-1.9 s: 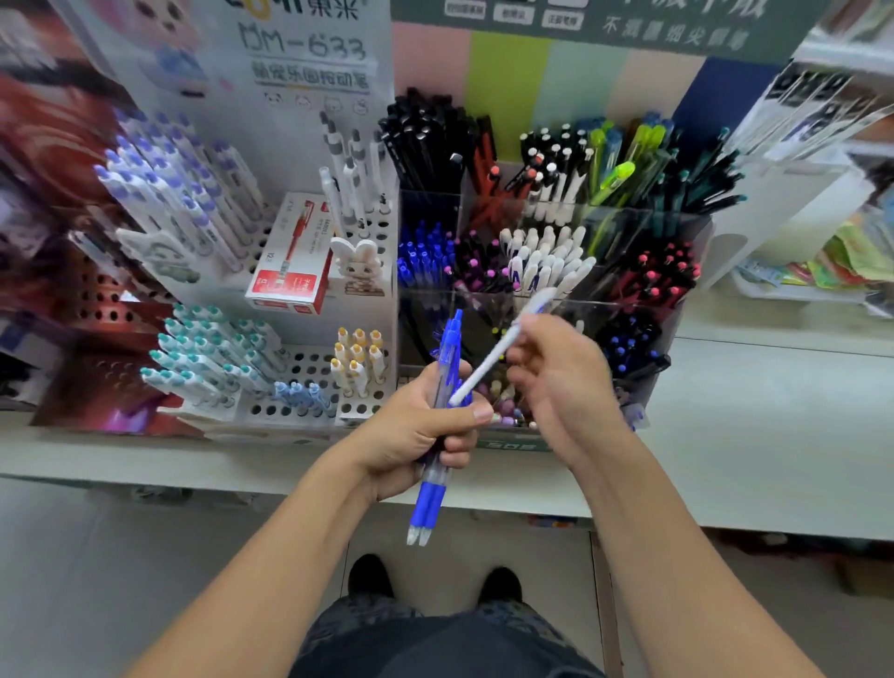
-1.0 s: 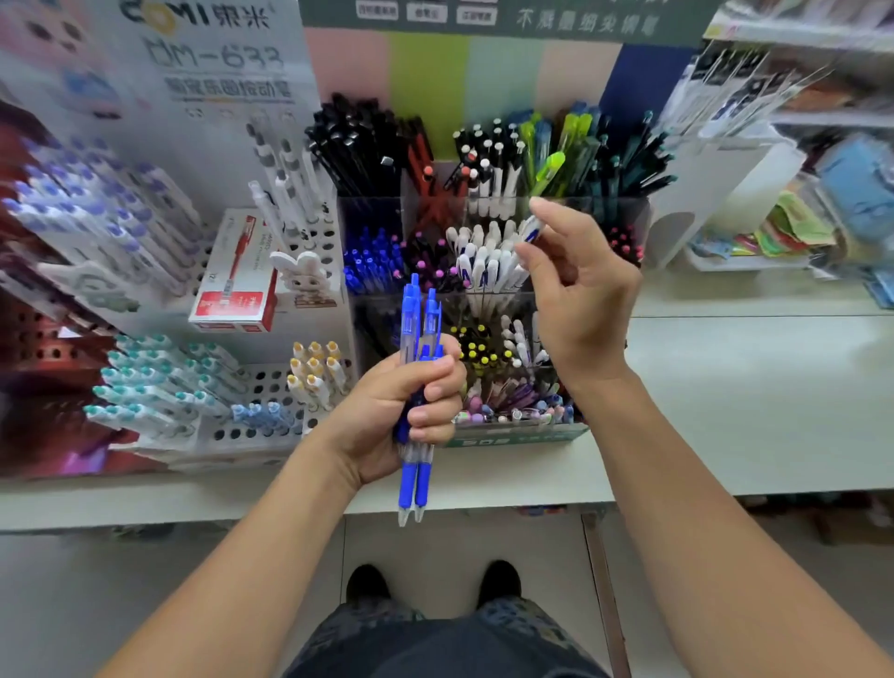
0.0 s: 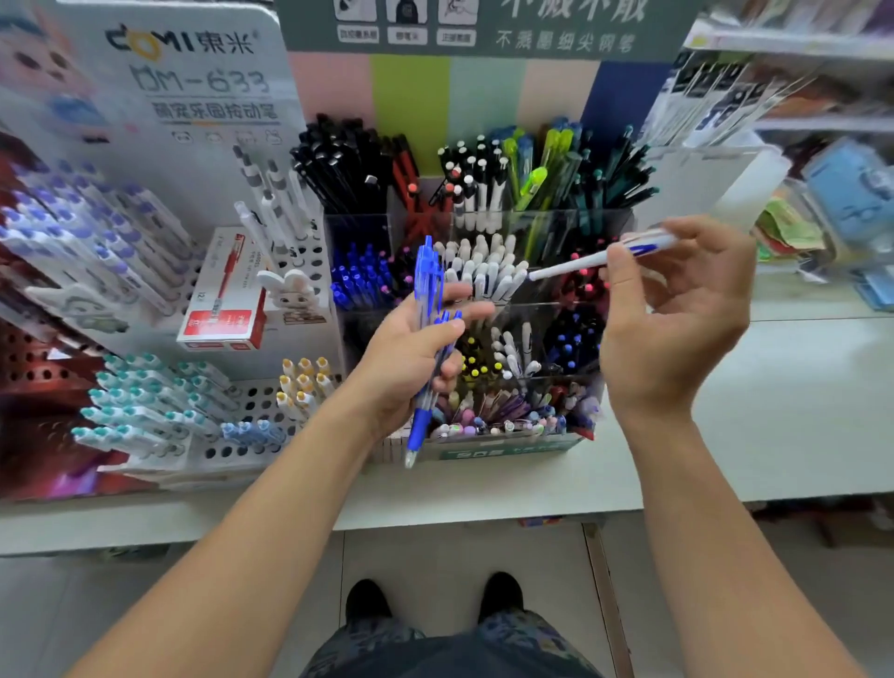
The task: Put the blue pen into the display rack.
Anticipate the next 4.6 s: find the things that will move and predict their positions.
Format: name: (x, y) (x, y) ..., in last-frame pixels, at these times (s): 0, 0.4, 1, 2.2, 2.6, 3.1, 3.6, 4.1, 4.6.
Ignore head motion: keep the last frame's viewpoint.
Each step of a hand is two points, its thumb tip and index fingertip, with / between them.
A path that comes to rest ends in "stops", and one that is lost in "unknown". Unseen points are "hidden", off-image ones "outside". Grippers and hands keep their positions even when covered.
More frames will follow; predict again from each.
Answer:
white pen with blue clip: (601, 257) (571, 238) (560, 324) hidden hidden hidden hidden hidden hidden
bunch of blue pens: (425, 347) (435, 331) (429, 354) (411, 452) (378, 417) (301, 291) (330, 305) (320, 300) (343, 292)
pair of blue pens: hidden hidden hidden hidden (396, 460) (408, 216) (406, 261) (386, 265) (368, 274)
left hand: (456, 330)/(470, 300) (461, 308)/(471, 267) (463, 330)/(469, 304) (450, 454)/(429, 411) (431, 427)/(396, 395) (331, 302)/(333, 296) (354, 325)/(356, 297) (338, 319)/(344, 298) (370, 311)/(355, 302)
right hand: (618, 245)/(669, 229) (585, 228)/(613, 206) (573, 304)/(572, 296) (419, 431)/(425, 435) (406, 404)/(407, 406) (446, 202)/(441, 173) (458, 243)/(442, 219) (434, 242)/(416, 235) (378, 252)/(345, 246)

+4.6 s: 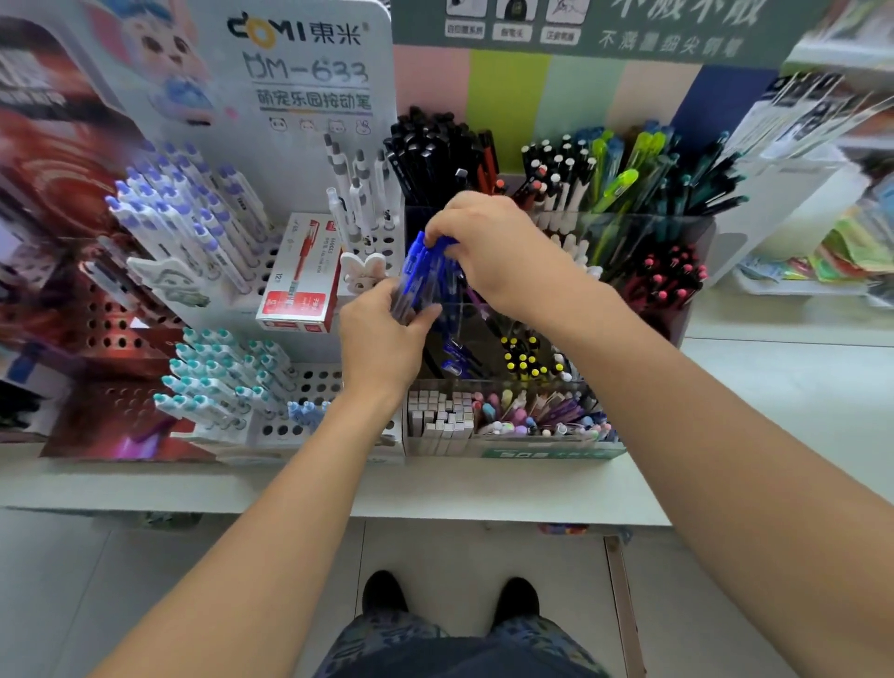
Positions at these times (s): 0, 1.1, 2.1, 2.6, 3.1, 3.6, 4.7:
bunch of blue pens: (415, 282) (370, 320) (483, 387) (530, 347) (522, 345) (532, 335) (459, 353)
single blue pen: hidden (517, 313) (509, 367) hidden hidden hidden hidden
left hand: (440, 303)/(425, 293) (402, 321)/(405, 324) (511, 379)/(522, 407) (519, 368)/(505, 375) (498, 336)/(503, 383) (525, 369)/(513, 362) (460, 369)/(455, 333)
right hand: (456, 244)/(423, 237) (519, 305)/(519, 304) (494, 350)/(485, 362) (521, 328)/(541, 329) (519, 319)/(519, 324) (525, 321)/(523, 316) (473, 356)/(470, 350)

